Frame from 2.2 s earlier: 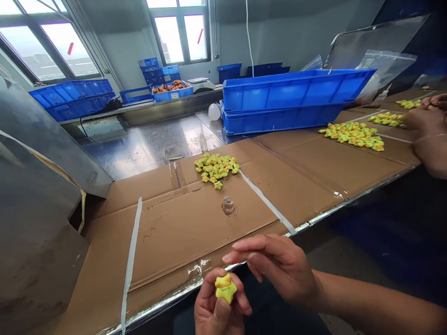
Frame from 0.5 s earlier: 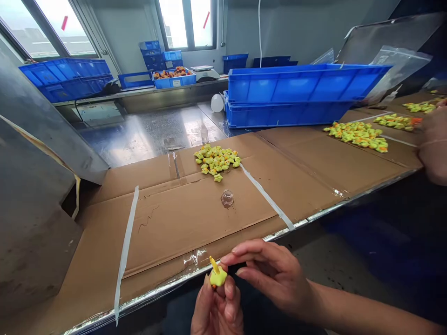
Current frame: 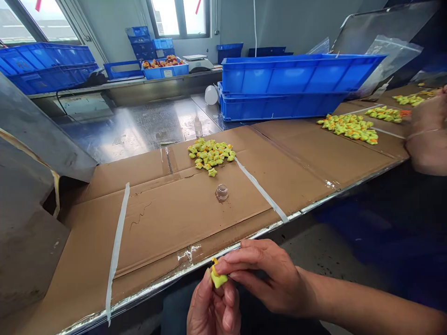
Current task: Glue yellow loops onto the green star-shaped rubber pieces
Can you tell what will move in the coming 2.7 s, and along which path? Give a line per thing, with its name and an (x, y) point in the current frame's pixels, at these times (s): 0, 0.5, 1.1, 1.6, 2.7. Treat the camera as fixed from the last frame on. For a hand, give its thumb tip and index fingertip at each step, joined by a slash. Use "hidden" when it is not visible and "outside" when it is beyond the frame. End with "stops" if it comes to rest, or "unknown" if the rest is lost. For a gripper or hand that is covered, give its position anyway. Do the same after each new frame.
green rubber star with yellow loop: (219, 276) (216, 282) (228, 299) (230, 298) (215, 291)
left hand: (216, 273)/(226, 286) (207, 273)/(228, 309) (234, 304)/(220, 287) (237, 301)/(222, 286) (227, 294)/(214, 284)
right hand: (236, 273)/(225, 267) (236, 288)/(222, 278) (241, 289)/(234, 264) (247, 289)/(237, 265) (243, 299)/(225, 289)

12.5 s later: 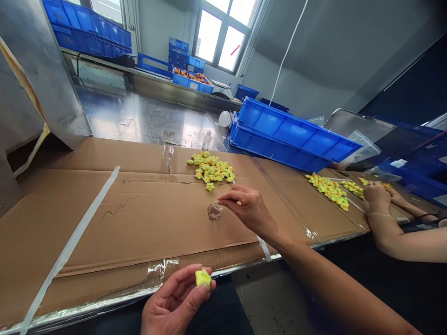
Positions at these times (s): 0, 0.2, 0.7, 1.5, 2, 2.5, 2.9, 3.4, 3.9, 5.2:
green rubber star: (203, 279) (203, 278) (203, 279) (203, 279) (202, 275) (203, 276) (206, 269) (209, 274) (208, 278) (211, 286)
yellow plastic loop: (219, 202) (219, 201) (218, 202) (224, 205) (222, 202) (225, 205) (231, 203) (220, 261) (213, 263) (210, 275)
left hand: (209, 281)/(202, 268) (209, 281)/(202, 269) (209, 281)/(202, 268) (208, 279)/(201, 267) (208, 277)/(202, 264) (208, 278)/(202, 265) (214, 273)/(205, 257) (216, 282)/(203, 263) (217, 285)/(200, 268) (219, 290)/(202, 276)
right hand: (220, 200)/(218, 202) (220, 199)/(218, 202) (218, 198)/(218, 203) (223, 198)/(223, 202) (221, 197)/(222, 199) (225, 199)/(224, 202) (229, 197)/(229, 200) (219, 256)/(220, 257) (212, 262)/(212, 262) (210, 274)/(209, 277)

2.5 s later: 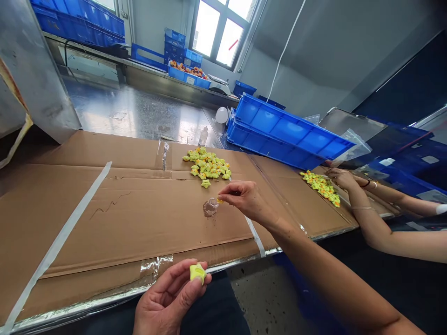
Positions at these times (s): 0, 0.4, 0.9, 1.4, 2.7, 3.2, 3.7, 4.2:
green rubber star: (198, 273) (200, 266) (204, 271) (202, 275) (205, 284) (203, 282) (211, 297) (209, 313)
yellow plastic loop: (221, 201) (226, 199) (214, 258) (207, 261) (204, 272) (205, 265) (213, 278) (215, 299)
left hand: (203, 275)/(197, 262) (208, 270)/(200, 254) (210, 279)/(197, 260) (211, 283)/(194, 265) (213, 287)/(196, 273) (207, 282)/(205, 265) (208, 288)/(213, 276) (213, 307)/(216, 287)
right hand: (220, 195)/(219, 198) (225, 193)/(225, 196) (213, 253)/(214, 255) (206, 259)/(206, 259) (204, 271)/(203, 275) (224, 248)/(212, 237) (235, 275)/(224, 259) (235, 299)/(227, 286)

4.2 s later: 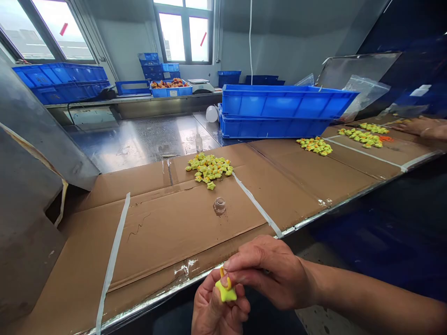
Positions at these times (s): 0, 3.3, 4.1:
green rubber star: (226, 291) (196, 288) (209, 312)
yellow plastic loop: (226, 279) (194, 272) (209, 295)
left hand: (228, 286)/(229, 271) (197, 290)/(204, 277) (206, 315)/(210, 290)
right hand: (240, 276)/(228, 267) (235, 269)/(223, 264) (238, 296)/(221, 288)

